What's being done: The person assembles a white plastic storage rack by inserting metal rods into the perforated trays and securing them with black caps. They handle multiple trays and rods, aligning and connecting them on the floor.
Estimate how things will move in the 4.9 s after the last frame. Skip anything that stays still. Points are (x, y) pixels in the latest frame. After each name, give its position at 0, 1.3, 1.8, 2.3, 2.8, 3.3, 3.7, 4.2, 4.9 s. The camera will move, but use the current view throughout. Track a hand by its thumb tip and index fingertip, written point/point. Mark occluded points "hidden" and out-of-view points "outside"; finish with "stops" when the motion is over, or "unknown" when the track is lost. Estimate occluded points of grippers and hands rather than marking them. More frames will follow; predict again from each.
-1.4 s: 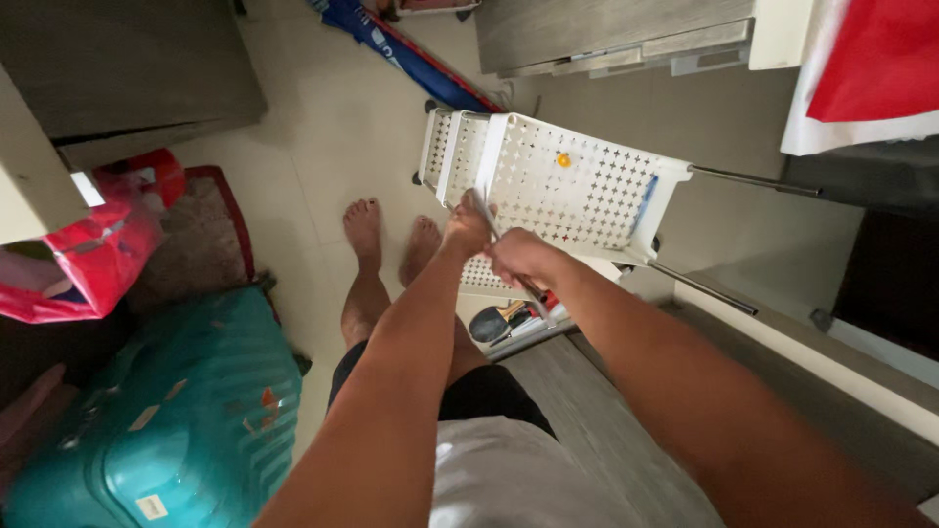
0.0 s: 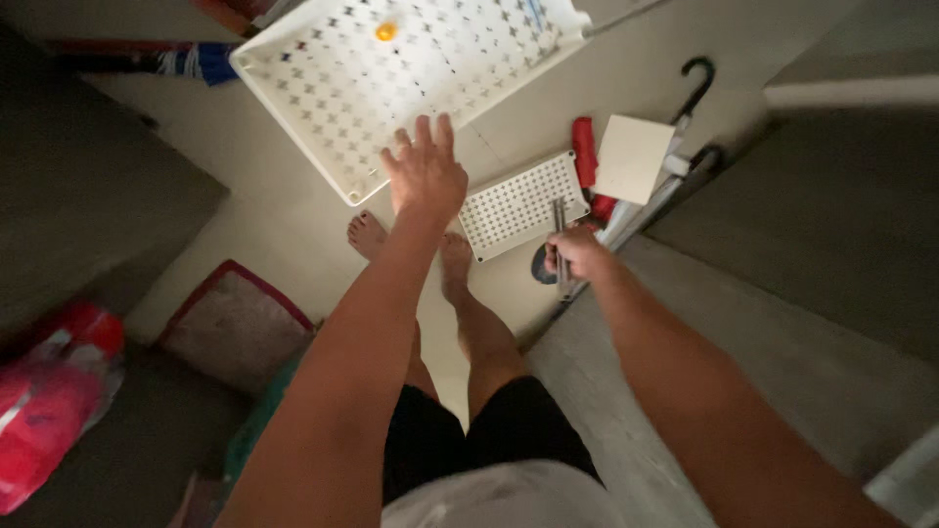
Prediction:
white perforated plastic tray: (403, 66) (344, 85) (353, 95) (367, 101) (346, 118) (323, 128) (320, 131) (331, 146) (314, 145)
pair of metal rods: (560, 249) (513, 191) stops
metal rod: hidden (571, 67) (591, 82) (588, 128) (721, 32) (518, 30) (550, 51) (579, 93) (614, 243)
metal rod: (631, 15) (631, 15) (631, 15) (631, 15) (631, 15) (631, 15) (534, 61) (569, 93) (607, 225)
left hand: (450, 167)/(440, 110) (479, 156)/(455, 100) (505, 108)/(533, 66) (519, 146)/(541, 113) (502, 179)/(504, 151) (491, 207)/(482, 173) (521, 111)/(477, 43) (497, 113)/(499, 88) (501, 73)/(466, 18)
right hand: (547, 232)/(547, 241) (502, 121)/(502, 113) (549, 113)/(540, 95) (545, 141)/(548, 132) (646, 57)/(653, 48) (476, 78)/(480, 51) (516, 98)/(499, 64) (513, 93)/(521, 88) (603, 216)/(599, 226)

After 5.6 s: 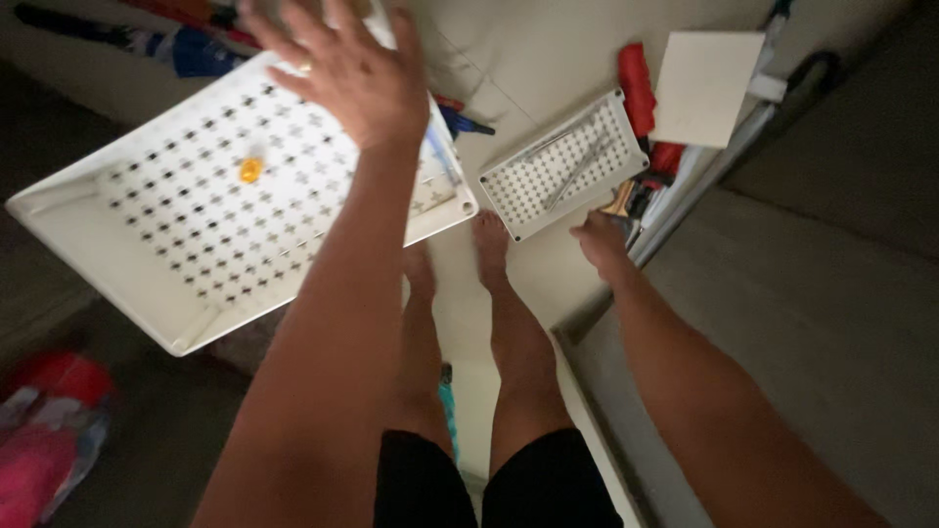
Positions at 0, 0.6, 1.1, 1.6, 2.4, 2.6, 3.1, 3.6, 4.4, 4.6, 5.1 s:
white perforated plastic tray: (242, 198) (309, 175) (186, 234) (193, 225) (232, 229) (211, 222) (268, 238) (242, 249) (334, 230) (336, 212) (274, 200)
white wheeled storage rack: (391, 149) (294, 198) (239, 226) (287, 199) (323, 174) (315, 192) (295, 218) (363, 129) (250, 174) (277, 167) (350, 148)
left hand: (395, 9)/outside (188, 253)/(142, 246) (250, 285)/(270, 264) (319, 231)/(332, 213) (341, 224)/(353, 211) (349, 238)/(363, 226) (279, 198)/(284, 185) (298, 173)/(299, 168) (240, 311)/(252, 279) (214, 286)/(190, 270) (463, 249)/(471, 231)
right hand: (573, 230)/(585, 224) (436, 77)/(440, 56) (193, 336)/(172, 320) (217, 325)/(222, 304) (251, 325)/(236, 289) (228, 323)/(231, 297) (199, 243)/(226, 226) (165, 256)/(195, 230) (445, 138)/(471, 124) (496, 159)/(469, 162) (460, 184)/(448, 192)

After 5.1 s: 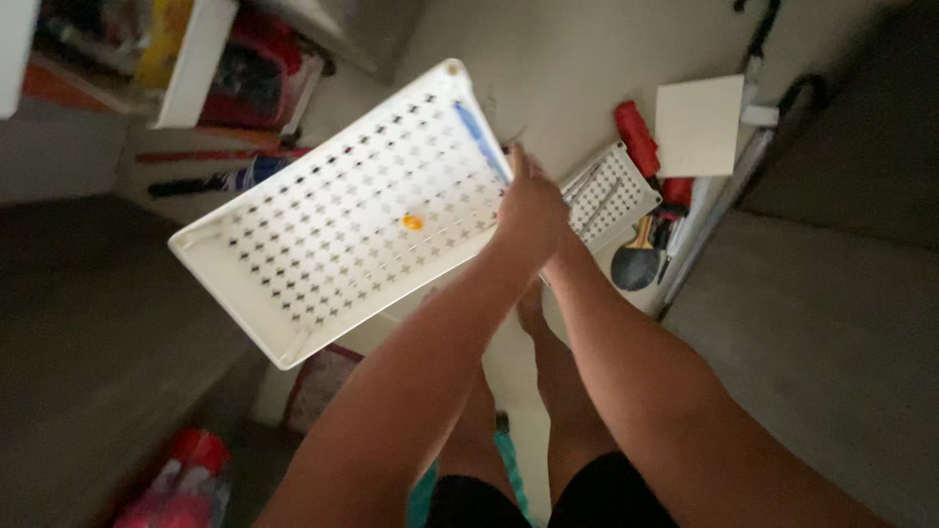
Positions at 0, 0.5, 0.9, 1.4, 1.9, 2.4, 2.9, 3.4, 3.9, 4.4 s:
white perforated plastic tray: (352, 220) (349, 231) (370, 246) (372, 240) (392, 283) (421, 303) (412, 291) (382, 314) (336, 221) (330, 203)
white wheeled storage rack: (428, 155) (439, 134) (448, 136) (452, 156) (374, 210) (395, 228) (404, 216) (400, 221) (403, 128) hidden
left hand: (527, 232)/(530, 216) (544, 230)/(528, 206) (540, 227)/(524, 209) (545, 193)/(539, 168) (529, 205)/(515, 205) (531, 220)/(509, 186) (523, 242)/(500, 196) (540, 313)/(563, 275) (510, 216)/(505, 192) (508, 214)/(492, 186)
right hand: (505, 185)/(494, 198) (498, 148)/(495, 189) (504, 175)/(495, 203) (512, 234)/(506, 252) (499, 166)/(485, 184) (480, 195)/(473, 203) (501, 175)/(496, 169) (538, 290)/(544, 254) (474, 196)/(472, 180) (471, 179)/(464, 178)

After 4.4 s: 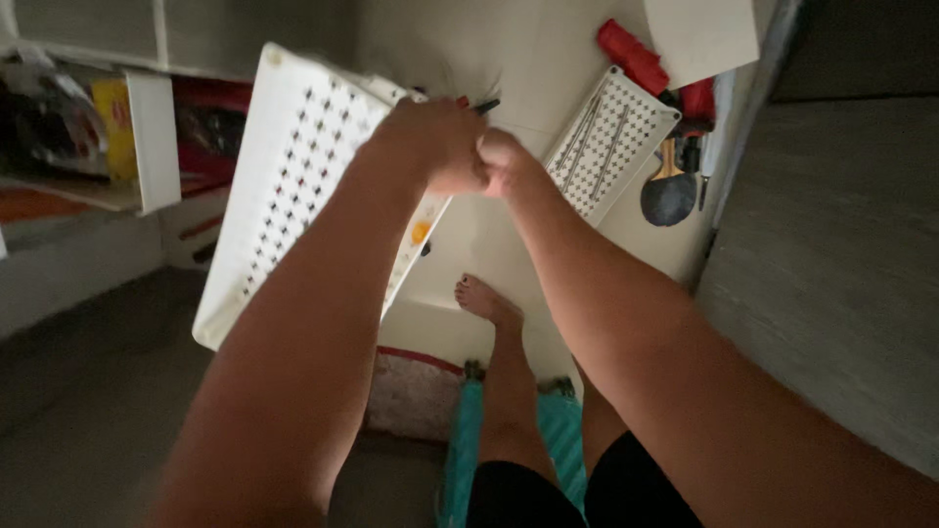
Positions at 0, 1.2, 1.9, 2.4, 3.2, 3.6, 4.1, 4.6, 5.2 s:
white perforated plastic tray: (301, 183) (368, 214) (285, 133) (308, 135) (373, 320) (373, 320) (447, 271) (523, 274) (595, 195)
white wheeled storage rack: hidden hidden (384, 145) (388, 157) (438, 108) stops
left hand: (483, 168)/(464, 138) (349, 313)/(367, 298) (318, 241)/(341, 225) (305, 250)/(336, 232) (296, 326)/(286, 270) (446, 291)/(423, 290) (481, 289)/(457, 286) (496, 305)/(475, 288) (450, 295)/(433, 270)
right hand: (462, 133)/(457, 134) (336, 423)/(346, 401) (254, 307)/(265, 293) (268, 309)/(267, 294) (148, 157)/(115, 153) (548, 241)/(554, 224) (522, 266)/(516, 247) (607, 287)/(593, 270) (631, 256)/(634, 239)

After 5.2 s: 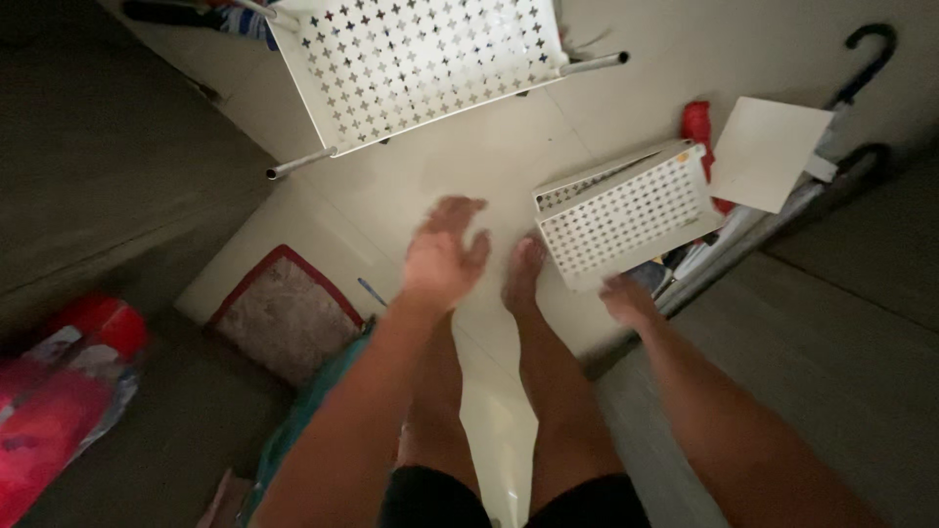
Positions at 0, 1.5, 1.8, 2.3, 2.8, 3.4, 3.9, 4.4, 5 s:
white wheeled storage rack: (423, 62) (423, 62) (423, 62) (423, 62) (440, 38) (428, 34) (431, 36) (433, 55) (427, 36)
metal rod: (299, 163) (308, 130) (338, 122) (369, 134) (358, 143) (344, 128) (297, 146) (575, 168) (662, 255)
left hand: (485, 235)/(482, 203) (309, 131)/(315, 136) (326, 132)/(338, 128) (358, 165)/(352, 131) (403, 169)/(401, 156) (383, 131)/(374, 104) (359, 131)/(363, 107) (365, 140)/(362, 120) (460, 106)/(463, 96)
right hand: (601, 291)/(607, 279) (277, 112)/(276, 66) (314, 124)/(327, 100) (352, 152)/(354, 121) (330, 176)/(350, 135) (319, 126)/(347, 150) (286, 114)/(312, 135) (605, 92)/(595, 105) (665, 155)/(695, 145)

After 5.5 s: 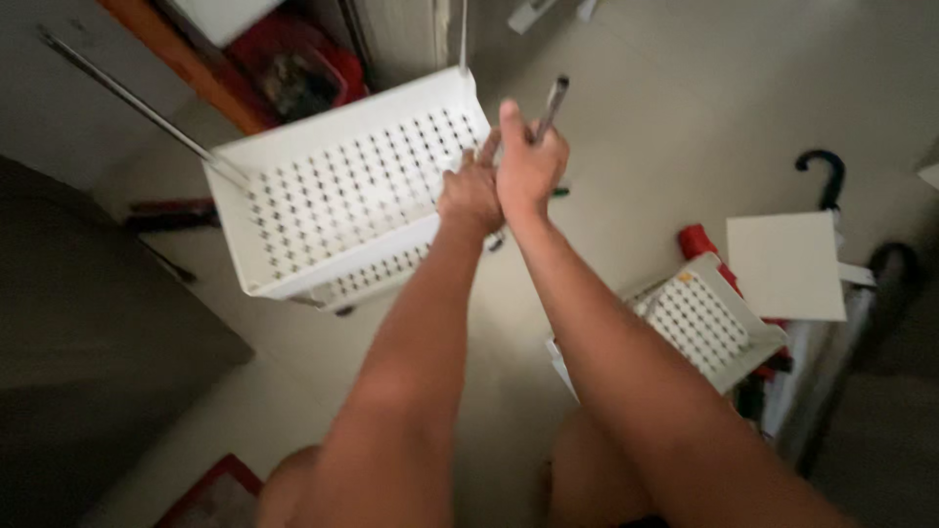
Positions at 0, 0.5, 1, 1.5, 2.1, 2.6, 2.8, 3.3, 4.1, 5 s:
white wheeled storage rack: (352, 188) (356, 183) (352, 177) (333, 199) (325, 242) (340, 249) (342, 252) (353, 261) (383, 264) (380, 261)
metal rod: (540, 129) (545, 119) (536, 125) (519, 182) (441, 286) (446, 298) (431, 295) (477, 168) stops
left hand: (513, 187)/(497, 137) (508, 204)/(502, 156) (520, 199)/(511, 159) (500, 233)/(493, 195) (470, 283)/(460, 303) (463, 278)/(463, 270) (447, 285)/(455, 283) (393, 309)/(375, 269) (333, 288)/(283, 282) (309, 258)/(302, 266)
right hand: (500, 114)/(518, 144) (515, 118)/(539, 118) (512, 107)/(541, 128) (547, 124)/(528, 113) (441, 224)/(457, 195) (433, 257)/(443, 238) (432, 259)/(439, 241) (450, 235)/(450, 232) (409, 247)/(409, 216) (181, 165)/(210, 175)

